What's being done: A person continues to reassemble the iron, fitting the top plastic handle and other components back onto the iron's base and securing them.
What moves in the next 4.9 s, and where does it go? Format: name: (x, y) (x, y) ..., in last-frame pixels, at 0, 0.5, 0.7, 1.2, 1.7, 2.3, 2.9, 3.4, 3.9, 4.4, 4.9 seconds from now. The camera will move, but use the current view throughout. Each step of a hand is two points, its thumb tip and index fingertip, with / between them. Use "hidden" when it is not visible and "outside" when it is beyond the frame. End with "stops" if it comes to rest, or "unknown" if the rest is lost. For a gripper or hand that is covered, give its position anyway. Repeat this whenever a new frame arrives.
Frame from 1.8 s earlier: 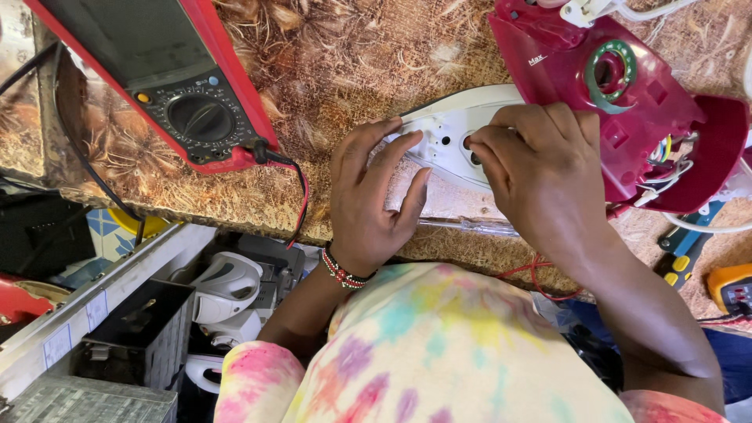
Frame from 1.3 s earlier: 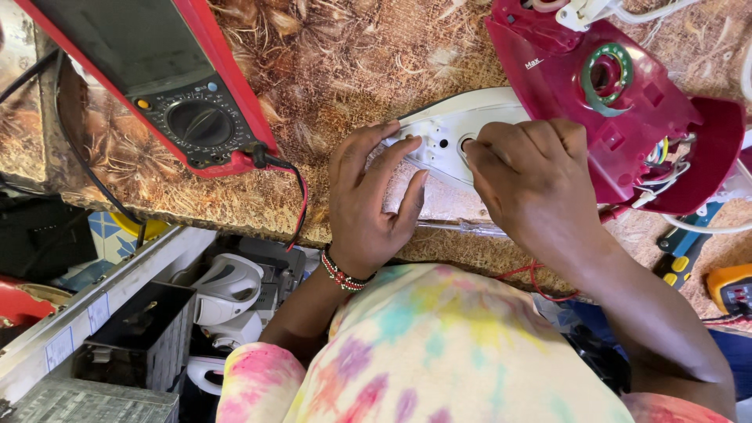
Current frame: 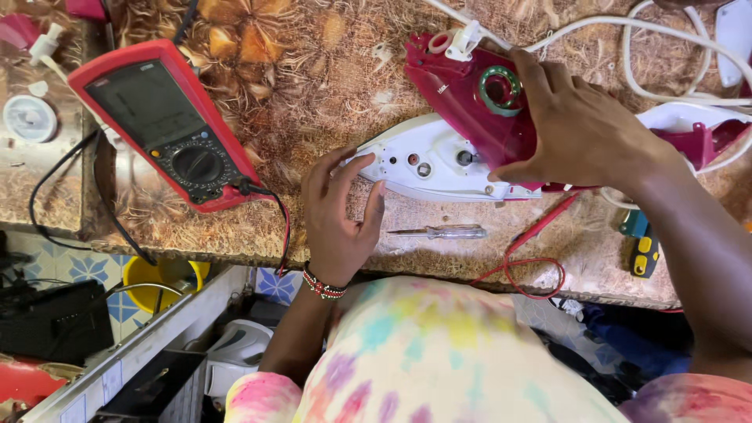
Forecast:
magenta plastic iron top housing: (499, 112) (517, 114) (516, 124) (517, 131) (529, 121) (556, 114) (557, 111) (535, 125) (504, 148) (475, 173) (477, 167)
left hand: (379, 189)/(370, 165) (377, 187)/(371, 147) (379, 163)/(404, 121) (381, 149)/(415, 133) (401, 158)/(428, 139) (450, 141)/(447, 111) (450, 136)/(445, 116) (411, 142)/(422, 126) (386, 168)/(385, 127) (393, 200)/(381, 153) (405, 199)/(386, 146)
right hand: (490, 189)/(515, 56) (546, 188)/(509, 64) (553, 197)/(511, 72) (556, 210)/(507, 82) (577, 199)/(527, 106) (596, 175)/(540, 93) (601, 175)/(553, 100) (582, 193)/(523, 102) (548, 216)/(509, 95) (509, 225)/(475, 128) (506, 227)/(477, 131)

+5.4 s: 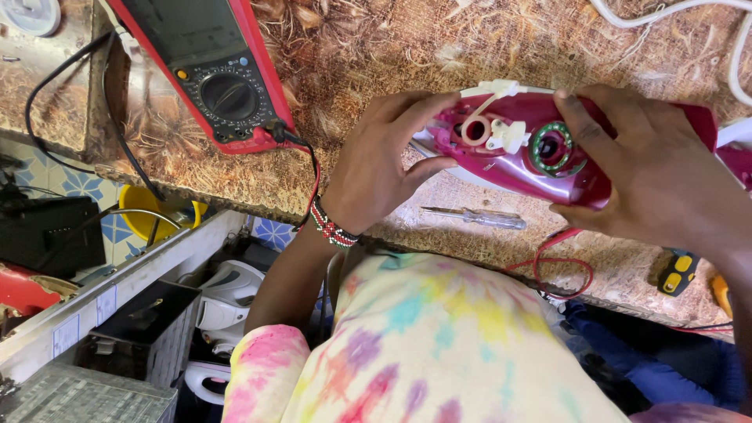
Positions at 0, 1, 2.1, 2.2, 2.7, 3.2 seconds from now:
magenta plastic iron top housing: (552, 149) (585, 103) (601, 124) (605, 121) (610, 115) (612, 118)
small red rubber seal: (474, 135) (474, 135) hidden hidden hidden (473, 111)
left hand: (461, 175)/(451, 95) (461, 159)/(451, 98) (483, 123)/(474, 122) (483, 120)/(468, 127) (484, 132)/(479, 124) (468, 126)/(472, 122)
right hand: (567, 222)/(565, 104) (579, 199)/(639, 48) (574, 189)/(659, 74) (576, 191)/(664, 83) (571, 184)/(656, 99) (573, 189)/(657, 108)

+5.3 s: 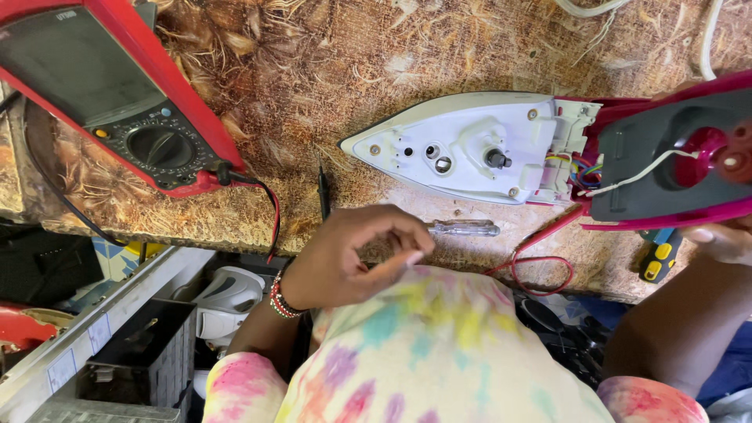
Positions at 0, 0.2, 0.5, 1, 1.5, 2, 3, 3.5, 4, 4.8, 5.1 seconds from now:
magenta plastic iron top housing: hidden (682, 163) (680, 179) (652, 153) outside outside (676, 176) (649, 167) stops
left hand: (421, 265)/(432, 253) (384, 217)/(393, 202) (385, 200)/(390, 190) (402, 194)/(407, 174) (430, 205)/(433, 185) (421, 204)/(420, 179) (411, 205)/(407, 185) (411, 207)/(410, 182) (428, 215)/(428, 190) (428, 242)/(423, 223) (428, 247)/(425, 229)

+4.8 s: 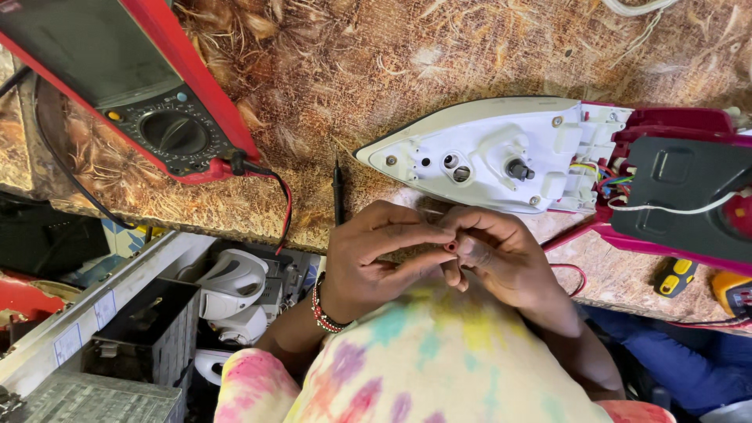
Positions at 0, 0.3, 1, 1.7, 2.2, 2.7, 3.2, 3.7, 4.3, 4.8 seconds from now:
small red rubber seal: (451, 247) (455, 253) (447, 237) (444, 191) (424, 155) (437, 196) hidden hidden hidden hidden
yellow and black screwdriver: (676, 276) (676, 276) (676, 276) (676, 276) (676, 276) (676, 276) (676, 276) (676, 276) outside outside
left hand: (451, 259)/(449, 240) (451, 263)/(450, 246) (433, 250)/(436, 234) (432, 220)/(417, 190) (417, 195)/(399, 151) (432, 217)/(426, 191) (348, 220)/(358, 207) (377, 211)/(374, 195) (427, 212)/(415, 198) (455, 211)/(431, 145)
right hand: (462, 249)/(447, 246) (462, 252)/(447, 245) (453, 249)/(439, 248) (447, 201)/(455, 187) (431, 171)/(431, 154) (452, 210)/(447, 198) (514, 243)/(519, 222) (547, 270)/(546, 258) outside outside

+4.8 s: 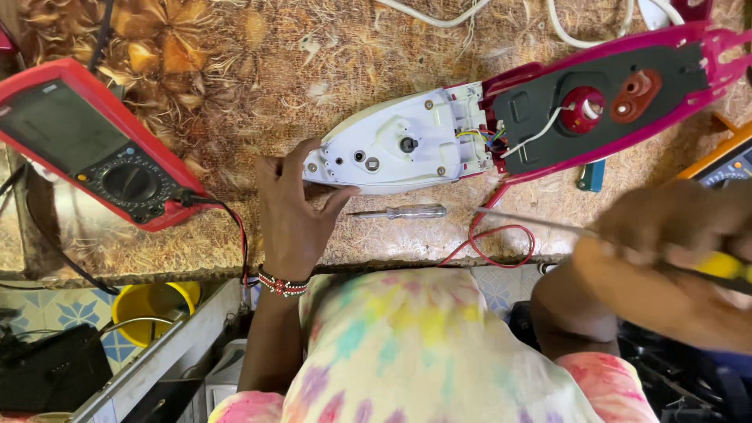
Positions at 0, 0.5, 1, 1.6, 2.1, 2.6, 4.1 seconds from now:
yellow and black screwdriver: (693, 261) (607, 175) (594, 192) (584, 202) (558, 181) (573, 175) (569, 207)
left hand: (360, 196)/(319, 148) (352, 178)/(312, 132) (405, 184)/(391, 137) (407, 180)/(393, 131) (421, 181)/(394, 129) (477, 178)/(500, 166) (489, 192)/(475, 214)
right hand: outside/(720, 260) (697, 234)/(599, 149) (642, 158)/(570, 196) (707, 309)/(631, 165) (609, 217)/(618, 151) (706, 210)/(606, 143) (690, 180)/(537, 200)

